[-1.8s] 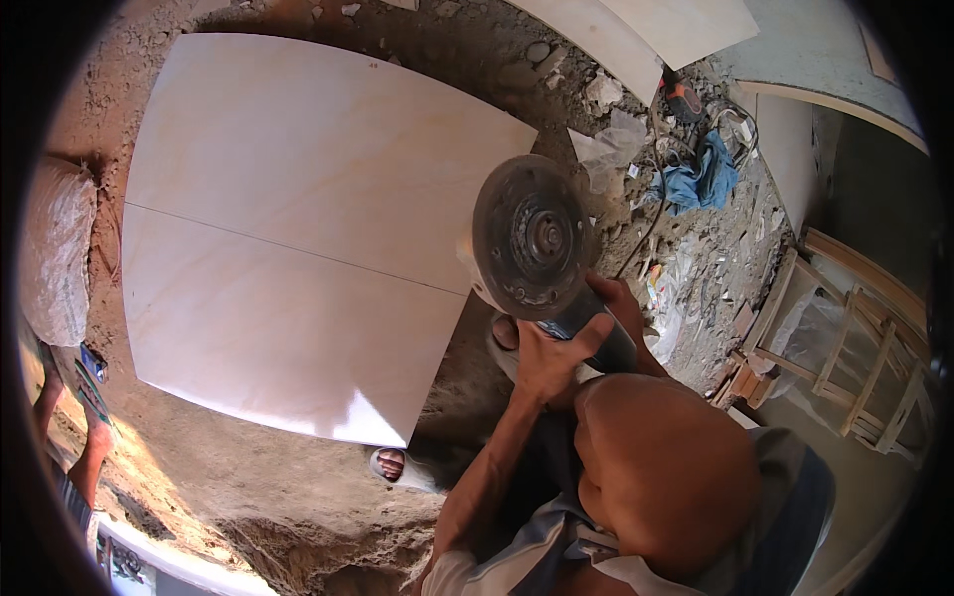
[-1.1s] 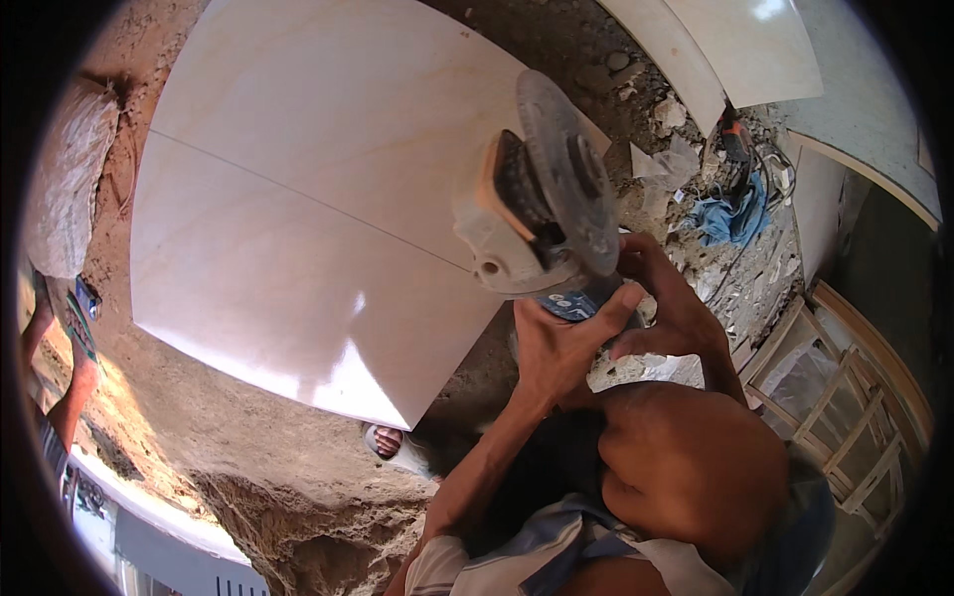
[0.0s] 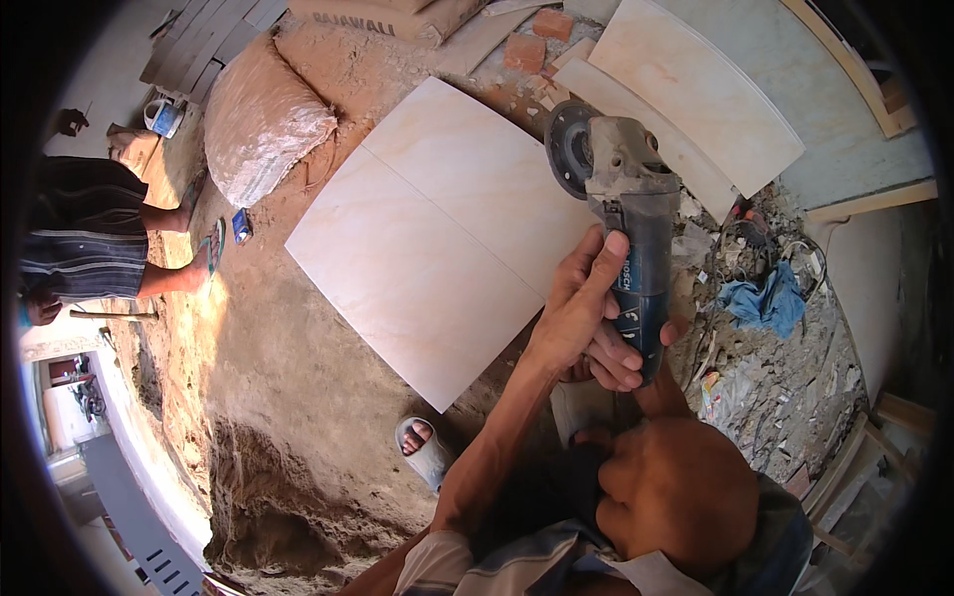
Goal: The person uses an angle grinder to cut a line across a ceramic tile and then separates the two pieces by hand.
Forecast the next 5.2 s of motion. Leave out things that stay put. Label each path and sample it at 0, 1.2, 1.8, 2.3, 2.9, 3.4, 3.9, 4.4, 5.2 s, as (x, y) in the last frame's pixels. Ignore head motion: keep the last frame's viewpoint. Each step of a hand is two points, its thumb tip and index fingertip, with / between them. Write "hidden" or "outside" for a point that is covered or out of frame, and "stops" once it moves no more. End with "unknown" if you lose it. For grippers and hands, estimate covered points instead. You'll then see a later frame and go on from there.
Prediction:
blue angle grinder: (629, 231) (611, 266) (607, 269) (647, 224) (553, 245) (433, 216) (367, 192) (361, 180) (363, 179)
left hand: (614, 232)/(626, 241) (619, 282)/(613, 267) (593, 282)/(607, 268) (625, 250)/(658, 250) (513, 243)/(583, 255) (344, 305)/(340, 310) (362, 315)/(367, 316) (363, 330)/(362, 345) (354, 282)/(337, 310)
right hand: (679, 336)/(616, 310) (676, 352)/(609, 351) (669, 353)/(601, 357) (712, 344)/(647, 337) (635, 332)/(555, 324) (454, 301)/(462, 260) (388, 244)/(403, 219) (379, 223)/(393, 199) (376, 218)/(392, 201)

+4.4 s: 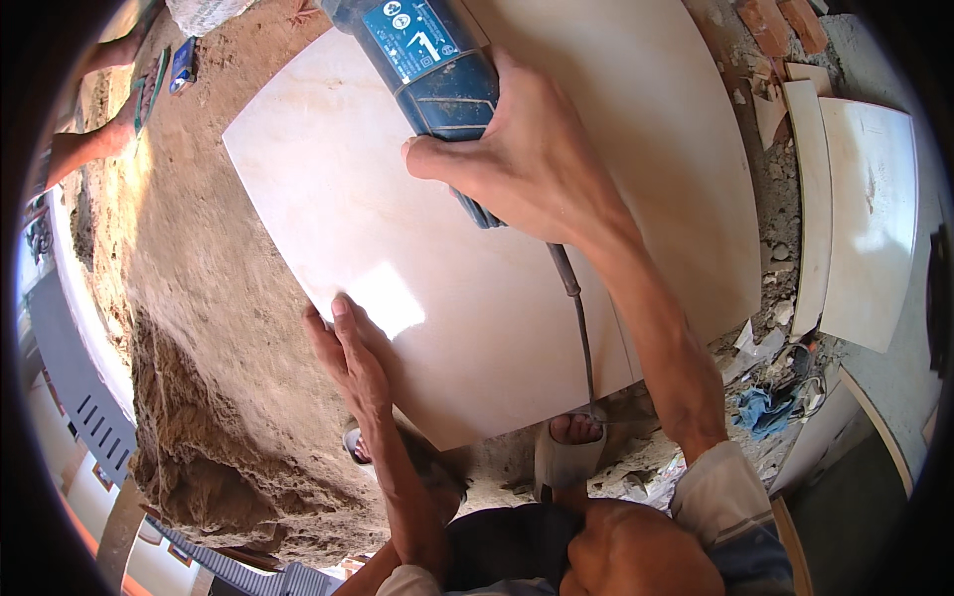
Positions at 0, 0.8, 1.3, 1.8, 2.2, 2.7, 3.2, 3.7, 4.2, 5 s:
left hand: (331, 299)/(323, 296) (331, 223)/(293, 240) (323, 225)/(295, 231) (326, 226)/(300, 235) (328, 227)/(302, 235) (325, 227)/(299, 233) (333, 226)/(298, 240) (325, 226)/(299, 235) stops
right hand: (424, 162)/(466, 106) (418, 141)/(459, 104) (413, 136)/(450, 99) (414, 133)/(452, 95) (410, 136)/(451, 107) (412, 134)/(453, 113) (411, 134)/(455, 113) (406, 131)/(449, 117) (410, 133)/(451, 122) (410, 135)/(461, 151)

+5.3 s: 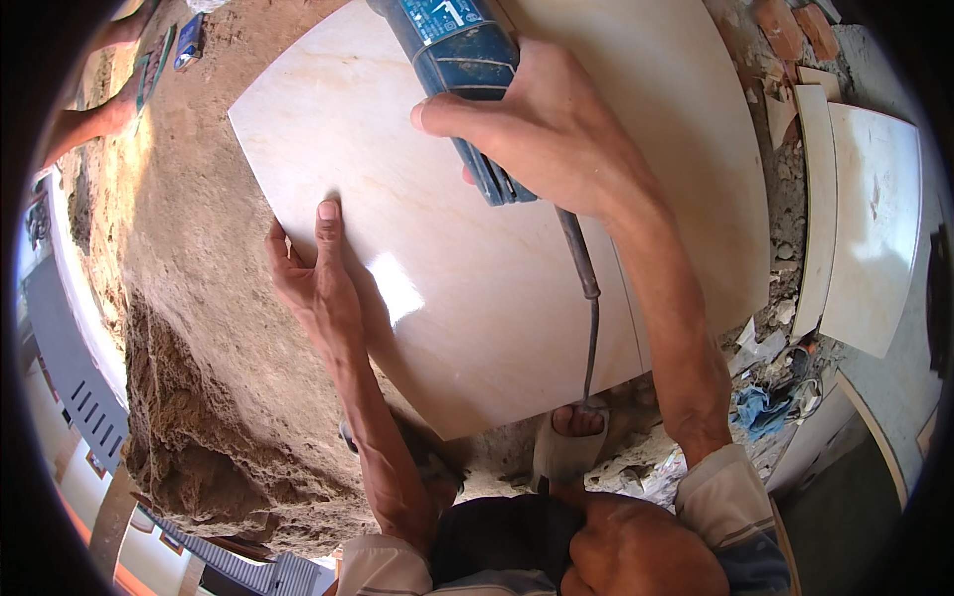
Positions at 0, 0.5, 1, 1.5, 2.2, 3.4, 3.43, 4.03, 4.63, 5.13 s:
blue angle grinder: (444, 22) (457, 36) (464, 50) (474, 69) (494, 102) (526, 164) (527, 165) (541, 197) (554, 226) (563, 247)
left hand: (332, 201)/(302, 215) (334, 199)/(301, 210) (333, 200)/(298, 212) (329, 201)/(295, 212) (331, 198)/(304, 210) (324, 194)/(290, 207) (326, 193)/(291, 206) (330, 190)/(274, 210) (331, 185)/(279, 206) (330, 186)/(269, 207)
right hand: (436, 127)/(487, 146) (449, 142)/(498, 164) (461, 163)/(506, 181) (472, 183)/(513, 204) (493, 218)/(528, 228) (523, 283)/(548, 242) (524, 284)/(549, 244) (539, 315)/(562, 264) (550, 340)/(569, 287) (553, 360)/(574, 304)

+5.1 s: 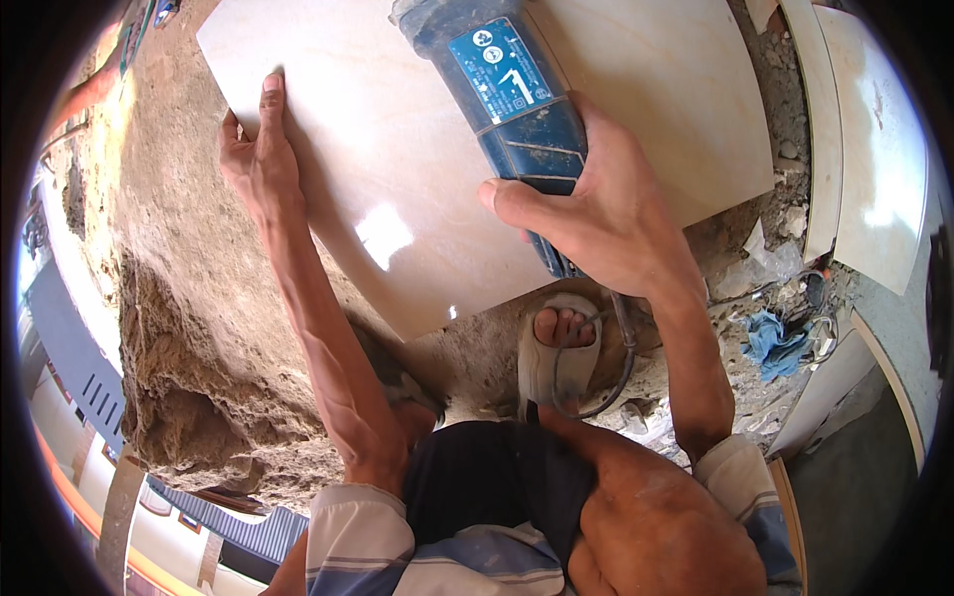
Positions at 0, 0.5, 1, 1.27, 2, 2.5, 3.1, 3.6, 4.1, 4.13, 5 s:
blue angle grinder: (499, 72) (514, 94) (526, 120) (536, 135) (554, 173) (566, 199) (573, 217) (581, 234) (588, 251) (588, 252) (598, 279)
right hand: (498, 195)/(530, 150) (510, 218)/(541, 169) (522, 241)/(550, 181) (527, 257)/(556, 195) (546, 288)/(569, 224) (555, 308)/(576, 242) (563, 326)/(582, 257) (569, 342)/(589, 268) (575, 355)/(594, 285) (575, 356)/(596, 287) (585, 376)/(602, 309)

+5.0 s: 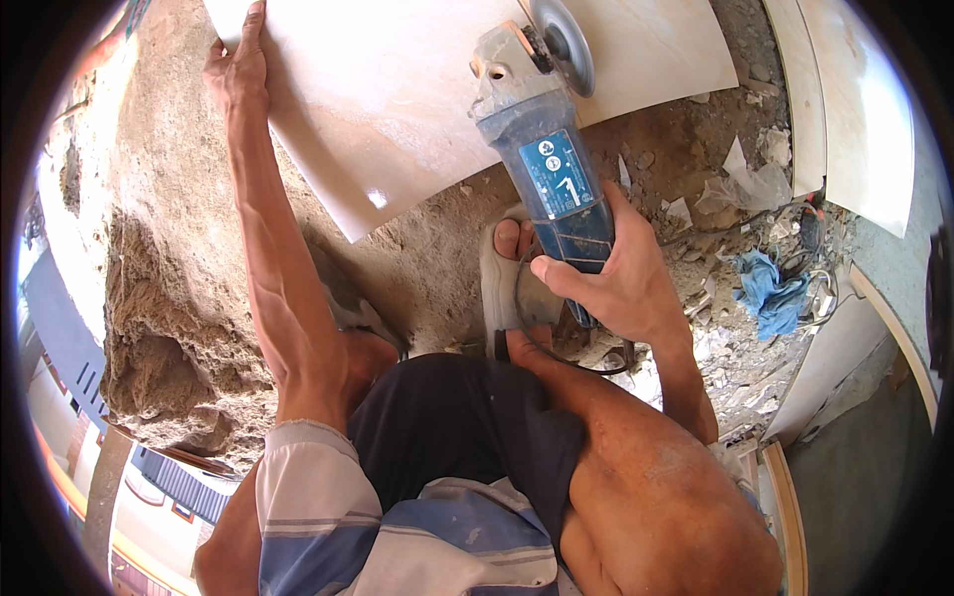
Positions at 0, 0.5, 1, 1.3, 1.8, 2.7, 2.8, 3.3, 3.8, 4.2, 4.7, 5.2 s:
blue angle grinder: (549, 156) (557, 174) (566, 194) (569, 202) (574, 215) (587, 197) (551, 110) outside outside stops
right hand: (541, 263)/(561, 199) (549, 280)/(567, 219) (558, 295)/(576, 236) (560, 302)/(580, 235) (567, 313)/(587, 246) (579, 304)/(604, 235) (547, 233)/(573, 161) outside outside outside outside outside

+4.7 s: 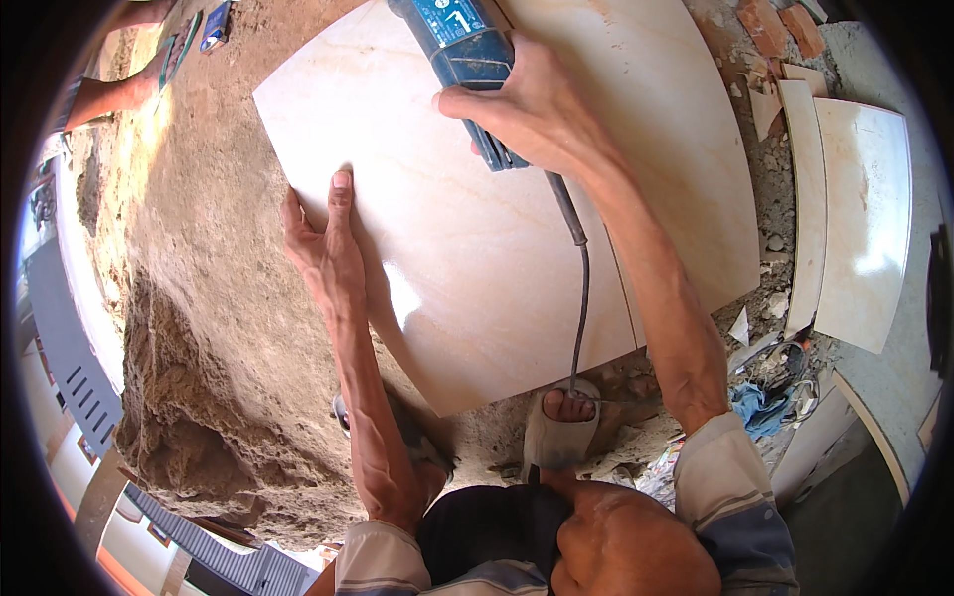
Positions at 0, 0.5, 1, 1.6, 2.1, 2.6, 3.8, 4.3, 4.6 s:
blue angle grinder: (452, 24) (451, 24) (454, 26) (446, 18) (445, 17) (453, 20) (457, 30) (461, 31) (466, 38)
right hand: (446, 115)/(478, 98) (445, 110)/(474, 102) (448, 116)/(482, 114) (436, 101)/(460, 92) (425, 52)/(455, 73) (424, 61)/(462, 70) (435, 82)/(471, 78) (439, 80)/(469, 94) (445, 89)/(473, 101)

